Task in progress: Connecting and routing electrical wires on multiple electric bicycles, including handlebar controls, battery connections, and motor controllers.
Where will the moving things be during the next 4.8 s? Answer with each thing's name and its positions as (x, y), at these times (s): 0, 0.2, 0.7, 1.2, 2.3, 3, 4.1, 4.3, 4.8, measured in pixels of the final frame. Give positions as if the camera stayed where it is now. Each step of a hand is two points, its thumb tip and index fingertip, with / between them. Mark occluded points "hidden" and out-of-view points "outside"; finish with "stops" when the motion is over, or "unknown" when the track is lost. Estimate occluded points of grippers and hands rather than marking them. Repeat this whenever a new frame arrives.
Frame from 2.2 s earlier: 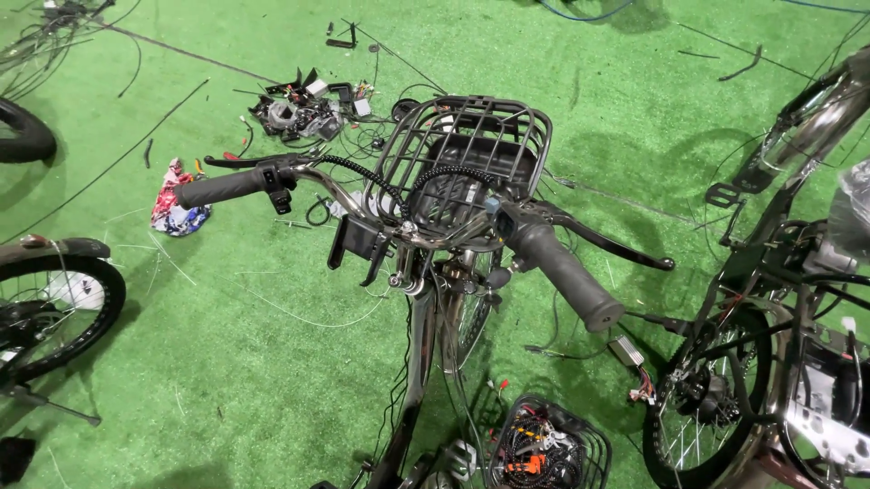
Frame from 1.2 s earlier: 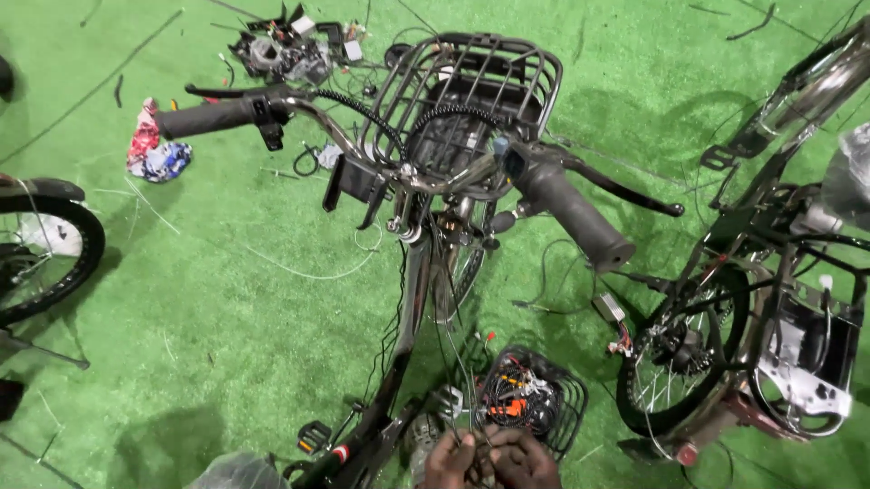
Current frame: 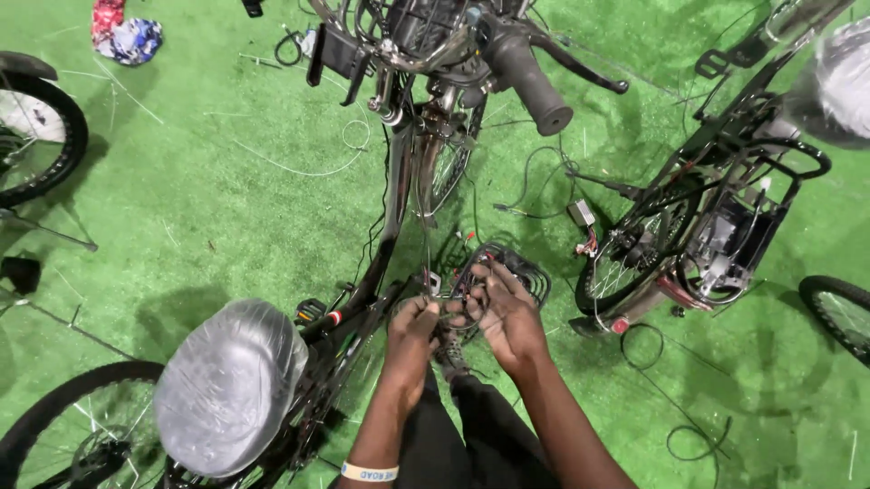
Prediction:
bundle of black wires with connectors: (430, 278) (414, 286) (407, 263) (420, 260) (449, 238) (474, 279) (472, 232) (466, 227) (460, 231)
left hand: (434, 305)/(445, 305) (432, 313)/(420, 300) (426, 309)/(419, 284) (410, 278)/(419, 265) (425, 277)/(432, 259) (385, 309)/(416, 305) (302, 305)/(327, 285) (252, 299)/(286, 277) (240, 341)/(265, 258)
right hand: (494, 284)/(493, 264) (495, 310)/(523, 270) (417, 272)/(433, 245) (471, 228)/(472, 227) (507, 151)/(485, 128) (532, 236)/(514, 220) (633, 163)/(644, 154) (617, 186)/(631, 169) (594, 212)/(598, 214)

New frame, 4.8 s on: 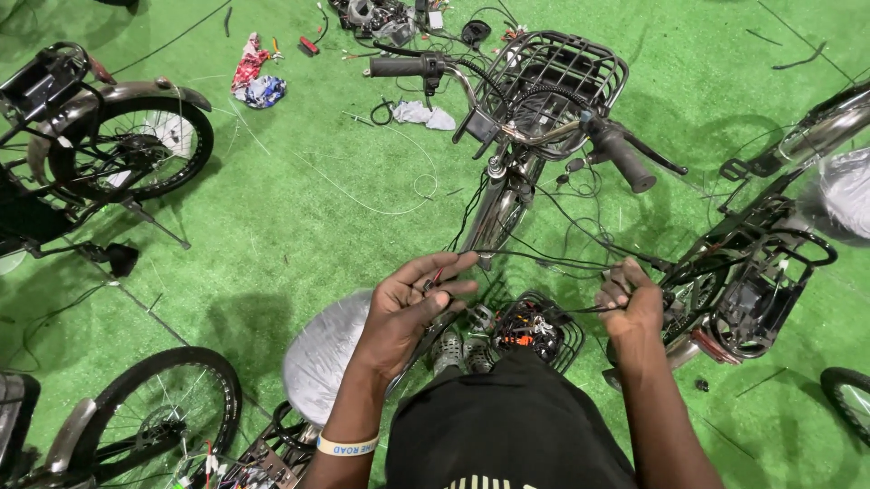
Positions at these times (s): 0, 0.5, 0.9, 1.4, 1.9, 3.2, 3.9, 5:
bundle of black wires with connectors: (546, 259) (548, 260) (552, 274) (553, 283) (542, 291) (525, 324) (494, 305) (486, 318)
left hand: (446, 294)/(453, 254) (427, 284)/(444, 257) (438, 280)/(457, 265) (463, 283)/(484, 271) (467, 323)/(479, 317) (507, 334)/(524, 349) (481, 297)/(498, 311) (474, 336)/(491, 337)
right hand: (632, 263)/(635, 265) (634, 263)/(636, 268) (614, 266)/(623, 267) (566, 270)/(566, 257) (552, 282)/(539, 283) (541, 342)/(521, 335) (503, 328)/(491, 311) (495, 322)/(480, 327)

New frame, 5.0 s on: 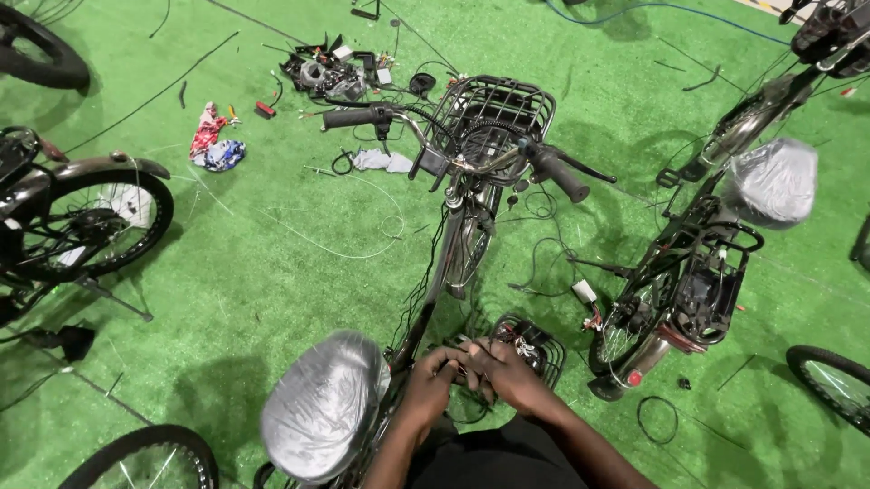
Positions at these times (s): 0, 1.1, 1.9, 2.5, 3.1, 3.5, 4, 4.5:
bundle of black wires with connectors: (462, 346) (504, 404) (465, 411) (456, 398) (453, 393) (442, 380) (438, 346) (433, 379)
left hand: (453, 366)/(470, 365) (490, 442)/(494, 442) (460, 469)/(451, 471) (449, 445)/(443, 447) (442, 434)/(433, 432) (434, 421)/(439, 421) (420, 413)/(422, 413) (423, 421)/(425, 419)
right hand: (471, 349)/(458, 357) (509, 398)/(511, 403) (456, 387)/(453, 390) (447, 389)/(446, 395) (456, 368)/(448, 363) (446, 379)/(449, 366) (458, 351)/(461, 351) (430, 395)/(435, 395)

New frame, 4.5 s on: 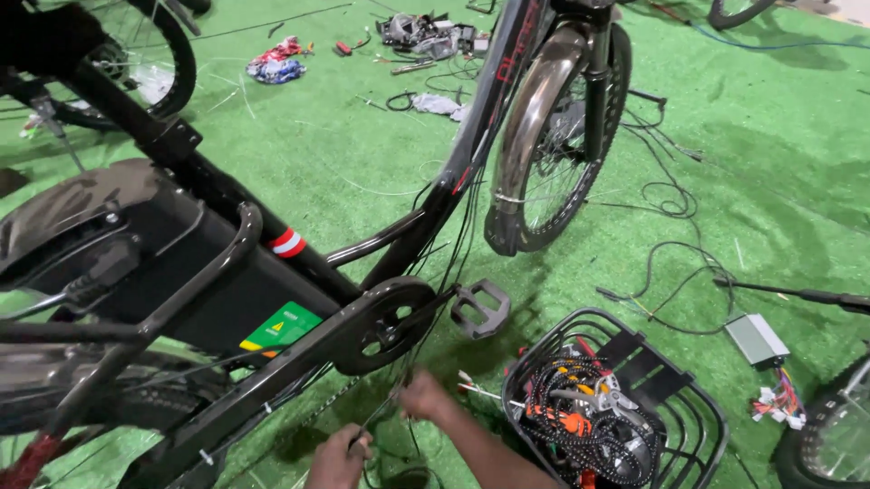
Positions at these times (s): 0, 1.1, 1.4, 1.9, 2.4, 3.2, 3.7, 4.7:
bundle of black wires with connectors: (405, 374) (397, 385) (393, 390) (320, 413) (320, 478) (337, 444) (328, 451) (376, 429)
left hand: (360, 443)/(367, 444) (300, 460)/(303, 469) (279, 469)/(284, 488) outside outside outside (267, 479)/(265, 471) (284, 462)/(279, 447)
right hand: (389, 398)/(399, 401) (481, 324)/(471, 325) (464, 319)/(464, 317) (290, 481)/(291, 448) (353, 458)/(368, 453) (374, 416)/(381, 416) (334, 461)/(327, 456) (296, 456)/(287, 443)

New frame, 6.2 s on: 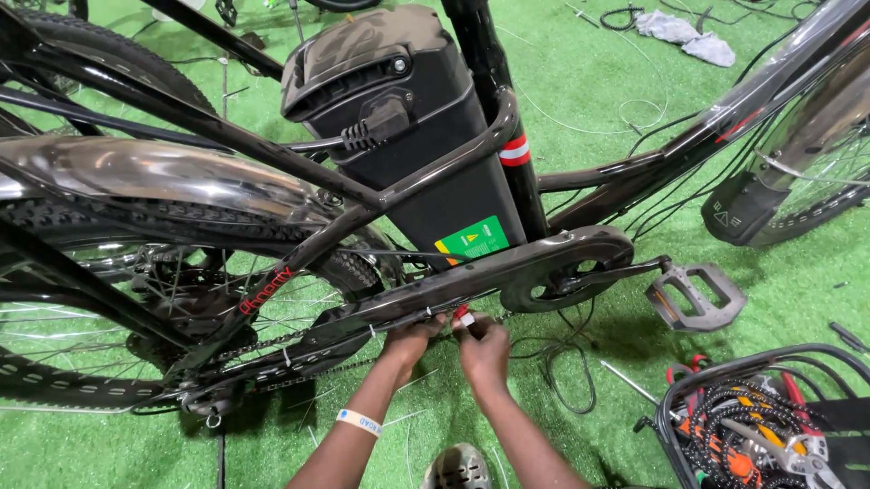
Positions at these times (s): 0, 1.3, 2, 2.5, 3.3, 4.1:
bundle of black wires with connectors: (544, 346) (580, 342) (570, 344) (573, 345) (563, 344) (553, 352)
left hand: (446, 322)/(432, 319) (452, 264)/(444, 289) (444, 302)/(441, 289) (461, 270)/(450, 306) (460, 275)/(447, 284) (464, 325)/(452, 308)
right hand: (451, 325)/(459, 322) (452, 312)/(446, 300) (447, 315)/(449, 312) (449, 313)/(455, 297) (454, 319)/(459, 307) (486, 325)/(480, 315)

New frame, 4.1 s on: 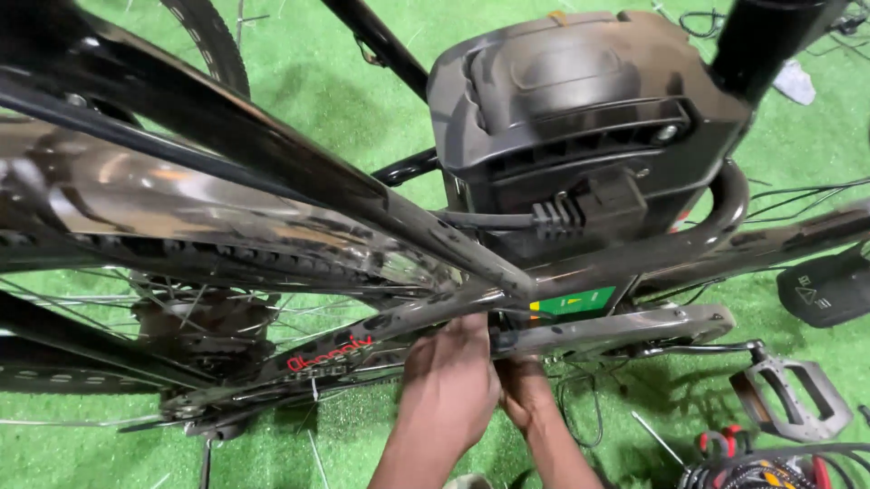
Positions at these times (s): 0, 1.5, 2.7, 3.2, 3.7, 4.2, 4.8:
bundle of black wires with connectors: (574, 387) (559, 369) (556, 396) (553, 398) (570, 388) (572, 390) (571, 405)
left hand: (487, 356)/(474, 332) (441, 347)/(428, 337) (476, 371)/(435, 333) (422, 342)/(424, 334) (427, 331)/(424, 321) (436, 334)/(432, 324) (445, 350)/(441, 335)
right hand: (496, 338)/(490, 324) (464, 329)/(454, 343) (461, 366)/(457, 346) (449, 353)/(446, 356) (437, 356)/(433, 362) (478, 360)/(473, 362) (473, 363)/(467, 361)

